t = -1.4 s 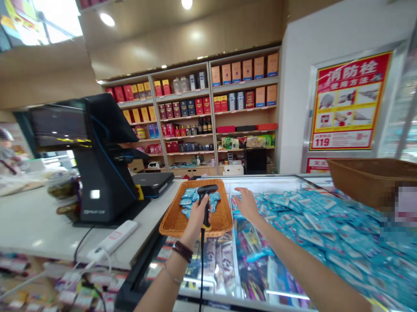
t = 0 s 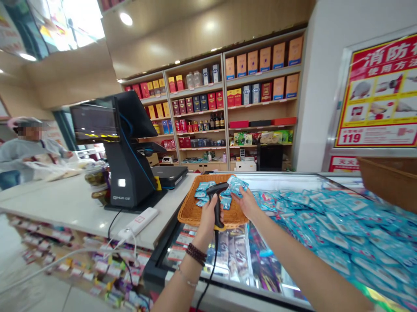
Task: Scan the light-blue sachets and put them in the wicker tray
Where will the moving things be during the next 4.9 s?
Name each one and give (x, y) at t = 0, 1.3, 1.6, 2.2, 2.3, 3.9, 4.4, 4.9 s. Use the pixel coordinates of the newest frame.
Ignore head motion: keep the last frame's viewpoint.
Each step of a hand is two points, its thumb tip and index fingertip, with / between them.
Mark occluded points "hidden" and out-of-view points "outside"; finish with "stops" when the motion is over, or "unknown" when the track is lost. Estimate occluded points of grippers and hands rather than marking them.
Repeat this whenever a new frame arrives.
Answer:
black handheld barcode scanner: (216, 197) (298, 204) (300, 197) (216, 188) (204, 192) (217, 193) (223, 193) (272, 198)
light-blue sachet: (237, 185) (341, 203) (336, 198) hidden hidden hidden hidden hidden
light-blue sachet: hidden hidden hidden hidden (223, 203) (234, 187) (241, 185) (316, 201)
left hand: (219, 191)/(221, 207) (308, 196)/(300, 211) (312, 189)/(301, 202) (221, 182)/(219, 194) (208, 185)/(208, 199) (222, 185)/(221, 200) (229, 186)/(226, 199) (281, 192)/(273, 206)
right hand: (235, 185)/(240, 187) (339, 202)/(343, 200) (343, 198)/(344, 189) (240, 191)/(239, 182) (223, 199)/(224, 192) (237, 193)/(235, 188) (242, 192)/(241, 187) (321, 203)/(314, 197)

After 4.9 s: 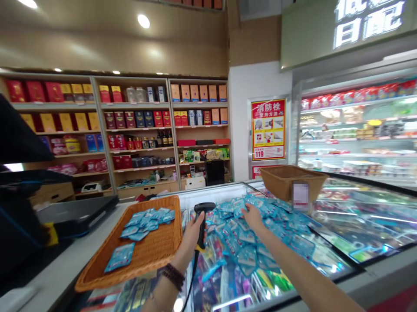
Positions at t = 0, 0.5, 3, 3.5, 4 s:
black handheld barcode scanner: (202, 217) (195, 210) (149, 231) (159, 226) (211, 220)
light-blue sachet: (121, 257) (121, 257) hidden hidden (243, 206)
left hand: (208, 209)/(205, 224) (199, 202)/(198, 217) (156, 221)/(155, 234) (166, 218)/(164, 230) (217, 213)/(214, 227)
right hand: (242, 209)/(238, 205) (253, 202)/(249, 201) unknown

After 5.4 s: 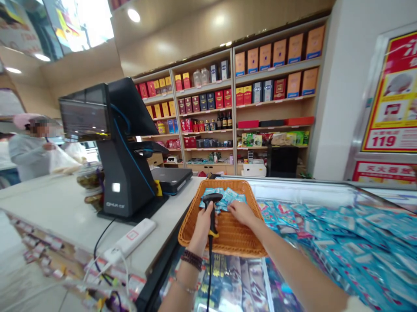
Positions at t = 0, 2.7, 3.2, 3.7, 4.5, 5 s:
black handheld barcode scanner: (211, 206) (281, 226) (332, 237) (305, 211) (211, 211) (213, 211)
light-blue sachet: (223, 205) (289, 210) (367, 222) hidden hidden hidden
light-blue sachet: hidden hidden (249, 211) (249, 211) (232, 209) (236, 206)
left hand: (216, 198)/(216, 214) (298, 227)/(282, 241) (355, 233)/(329, 245) (322, 205)/(306, 220) (218, 202)/(215, 219) (220, 204)/(216, 219)
right hand: (227, 206)/(226, 208) (290, 214)/(288, 208) (376, 226)/(376, 213) (403, 217)/(413, 205) (237, 211)/(235, 197) (242, 204)/(239, 201)

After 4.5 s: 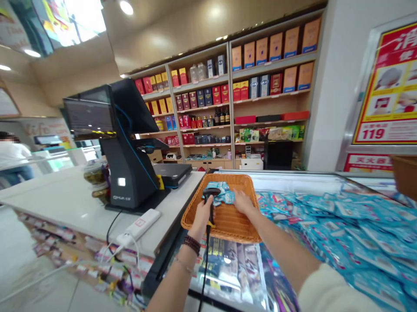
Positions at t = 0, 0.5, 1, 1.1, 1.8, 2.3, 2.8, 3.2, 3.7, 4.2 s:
black handheld barcode scanner: (210, 199) (212, 200) (234, 195) (240, 197) (251, 198) (293, 207) (285, 195) (221, 190) (212, 199) (212, 199)
light-blue sachet: (229, 198) (232, 194) (260, 193) (267, 194) (278, 194) (344, 203) hidden hidden hidden hidden
light-blue sachet: hidden hidden (241, 198) (241, 198) (241, 198) (241, 198) (241, 198) (241, 198) (230, 196) (232, 199)
left hand: (216, 191)/(213, 206) (218, 193)/(215, 206) (242, 191)/(236, 204) (249, 192)/(242, 206) (262, 194)/(252, 206) (306, 202)/(292, 215) (293, 189)/(286, 204) (229, 184)/(225, 197) (217, 193)/(215, 207) (218, 191)/(215, 205)
right hand: (234, 201)/(232, 188) (238, 194)/(235, 192) (257, 188)/(259, 190) (262, 189)/(264, 190) (271, 190)/(272, 191) (337, 198)/(336, 197) (381, 194)/(382, 189) (266, 184)/(264, 175) (236, 201)/(235, 190) (238, 200)/(233, 198)

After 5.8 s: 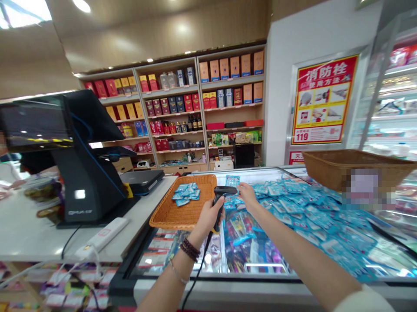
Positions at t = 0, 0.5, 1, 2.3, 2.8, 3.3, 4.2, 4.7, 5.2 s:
black handheld barcode scanner: (220, 199) (233, 193) (249, 186) (174, 196) (174, 197) (174, 197) (210, 197) (227, 197) (259, 190)
light-blue sachet: (233, 183) (260, 182) hidden hidden hidden hidden hidden hidden hidden
light-blue sachet: hidden hidden hidden (187, 202) (188, 208) (190, 195) (226, 182) (251, 185) hidden
left hand: (227, 194)/(223, 209) (237, 188)/(233, 200) (255, 181)/(251, 194) (176, 190)/(178, 203) (177, 190)/(178, 203) (177, 190)/(178, 203) (215, 196)/(211, 205) (233, 194)/(227, 207) (264, 186)/(259, 198)
right hand: (236, 185)/(234, 183) (262, 182)/(258, 181) unknown

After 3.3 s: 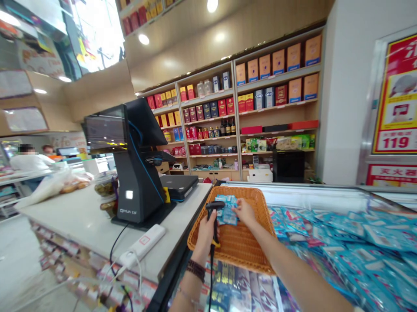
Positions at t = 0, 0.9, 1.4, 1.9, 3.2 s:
black handheld barcode scanner: (214, 213) (271, 229) (300, 235) (363, 234) (220, 216)
light-blue sachet: (229, 211) (283, 203) (327, 215) hidden hidden
left hand: (218, 206)/(217, 221) (283, 232)/(270, 240) (317, 236)/(299, 250) (385, 232)/(359, 247) (224, 209)/(222, 225)
right hand: (232, 210)/(232, 205) (285, 200)/(285, 197) (337, 212)/(333, 209) unknown

